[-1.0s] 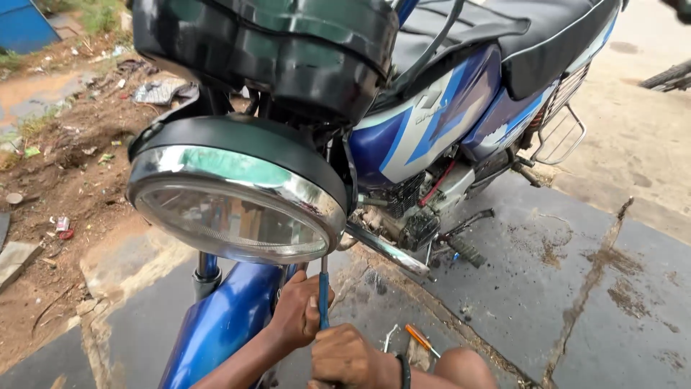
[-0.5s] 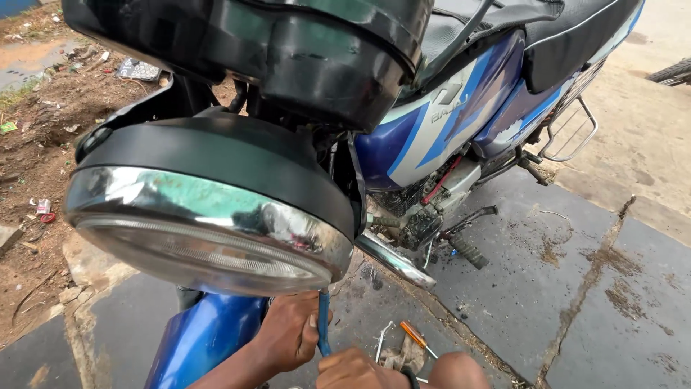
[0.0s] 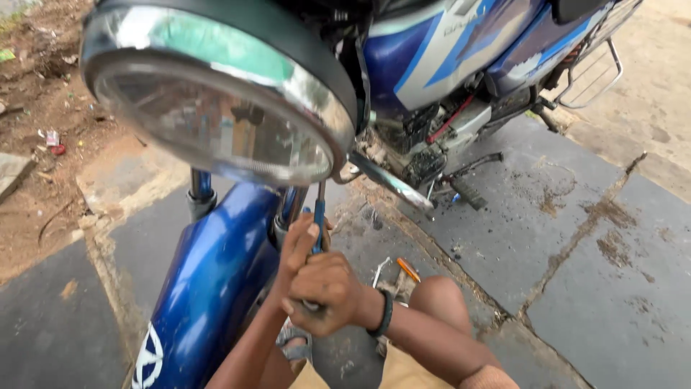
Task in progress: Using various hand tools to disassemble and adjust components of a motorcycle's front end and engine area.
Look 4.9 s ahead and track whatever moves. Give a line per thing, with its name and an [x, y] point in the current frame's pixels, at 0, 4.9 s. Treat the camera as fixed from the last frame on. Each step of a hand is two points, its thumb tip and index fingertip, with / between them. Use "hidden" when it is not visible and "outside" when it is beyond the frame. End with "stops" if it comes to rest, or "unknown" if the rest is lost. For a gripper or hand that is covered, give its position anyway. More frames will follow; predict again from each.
blue-handled socket wrench: [320, 221] [336, 326]
right hand: [287, 300]/[303, 299] [328, 326]/[324, 323]

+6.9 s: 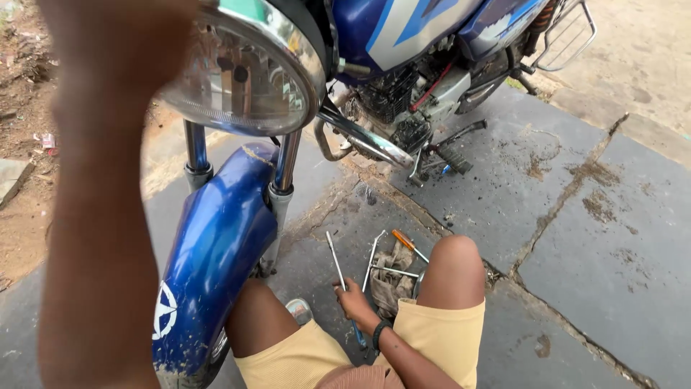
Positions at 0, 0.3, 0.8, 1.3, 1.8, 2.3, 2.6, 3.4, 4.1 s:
blue-handled socket wrench: [345, 290] [353, 290] [361, 294] [354, 297] [364, 199] [311, 198] [345, 212] [326, 289] [328, 269]
right hand: [337, 288]/[333, 286] [343, 288]/[340, 284] [352, 295]/[348, 293] [351, 298]/[346, 283] [358, 203]/[363, 171] [314, 208]/[318, 173] [349, 217]/[345, 185] [318, 300]/[318, 299] [332, 280]/[336, 270]

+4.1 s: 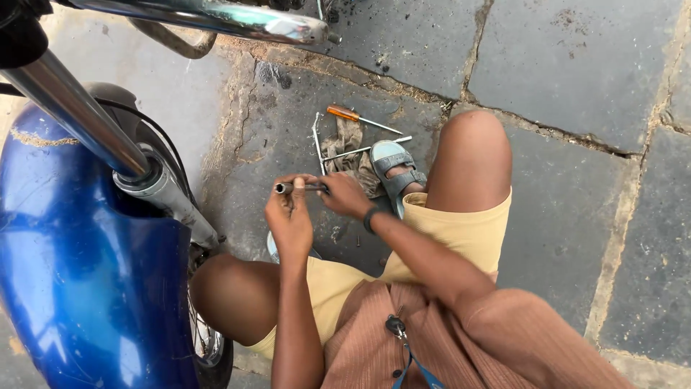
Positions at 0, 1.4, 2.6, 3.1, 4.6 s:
blue-handled socket wrench: [304, 188] [329, 195] [333, 163] [334, 158] [398, 178]
steel T-handle wrench: [354, 151] [354, 151] [354, 151] [418, 70] hidden
dirty brown rag: [349, 155] [349, 155] [349, 155] [349, 155] [385, 161]
left hand: [300, 182]/[306, 181] [390, 221]/[383, 213] [340, 156]/[334, 145] [349, 157]/[344, 146] [395, 179]/[406, 183]
right hand: [319, 193]/[317, 182] [341, 167]/[345, 164] [384, 140]/[383, 127] [376, 150]/[384, 144] [401, 205]/[394, 204]

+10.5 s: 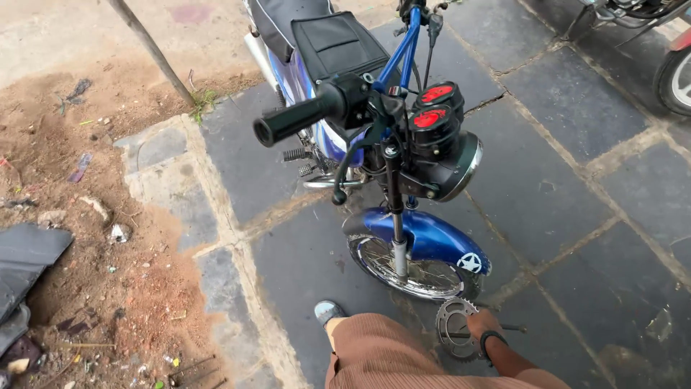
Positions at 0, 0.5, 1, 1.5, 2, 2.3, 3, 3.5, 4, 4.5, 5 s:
blue-handled socket wrench: hidden hidden [133, 243] [168, 123] [236, 127] [249, 134] [248, 110] [250, 118] [257, 180] [262, 194] [262, 190]
steel T-handle wrench: hidden hidden [120, 251] [166, 127] [236, 137] [248, 145] [247, 120] [253, 128] [258, 192] [259, 201] [260, 198]
orange-handled screwdriver: hidden hidden [141, 244] [186, 117] [242, 122] [256, 130] [255, 105] [253, 111] [265, 171] [271, 181] [270, 181]
dirty brown rag: hidden hidden [137, 284] [206, 170] [272, 151] [270, 162] [275, 146] [274, 156] [265, 189] [300, 210] [320, 224]
metal chain sprocket: [459, 327] [360, 306] [315, 313] [256, 233] [226, 215] [217, 236] hidden hidden hidden hidden hidden
right hand: [466, 315]/[470, 325] [377, 305]/[384, 307] [325, 328]/[323, 328] [267, 242]/[265, 245] [236, 215]/[236, 216] [229, 224]/[231, 233] [234, 244]/[231, 246] [240, 232]/[241, 237] [261, 196]/[267, 191] [298, 206]/[302, 203] [273, 191]/[278, 184]

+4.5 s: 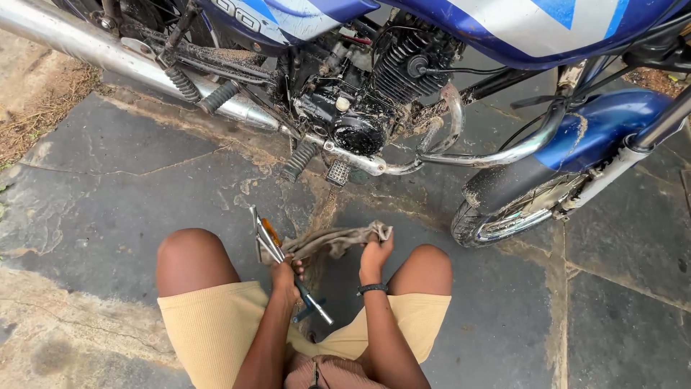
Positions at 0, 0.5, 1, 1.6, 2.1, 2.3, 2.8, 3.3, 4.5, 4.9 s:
blue-handled socket wrench: [283, 265] [282, 259] [283, 250] [278, 259] [275, 259] [272, 268] [295, 259] [296, 265] [296, 273] [299, 273]
steel T-handle wrench: [289, 277] [289, 272] [289, 260] [289, 268] [289, 268] [288, 275] [299, 260] [280, 261] [267, 275] [275, 281]
orange-handled screwdriver: [273, 238] [277, 237] [280, 228] [269, 250] [265, 252] [263, 260] [280, 248] [288, 258] stops
dirty brown rag: [329, 241] [368, 236] stops
left hand: [288, 256]/[291, 256] [290, 255]/[293, 256] [295, 245]/[297, 245] [284, 252]/[285, 253] [281, 253]/[281, 254] [282, 260]/[281, 259] [297, 260]/[301, 263] [295, 268]/[296, 268] [306, 279]/[303, 280] [311, 273]/[310, 273]
right hand: [369, 234]/[369, 225] [328, 244]/[323, 229] [310, 284]/[312, 275] [316, 288]/[319, 282] [316, 285]/[320, 281] [316, 286]/[319, 281] [323, 276]/[327, 275] [313, 279]/[313, 272] [306, 280]/[312, 277] [306, 272]/[309, 269]

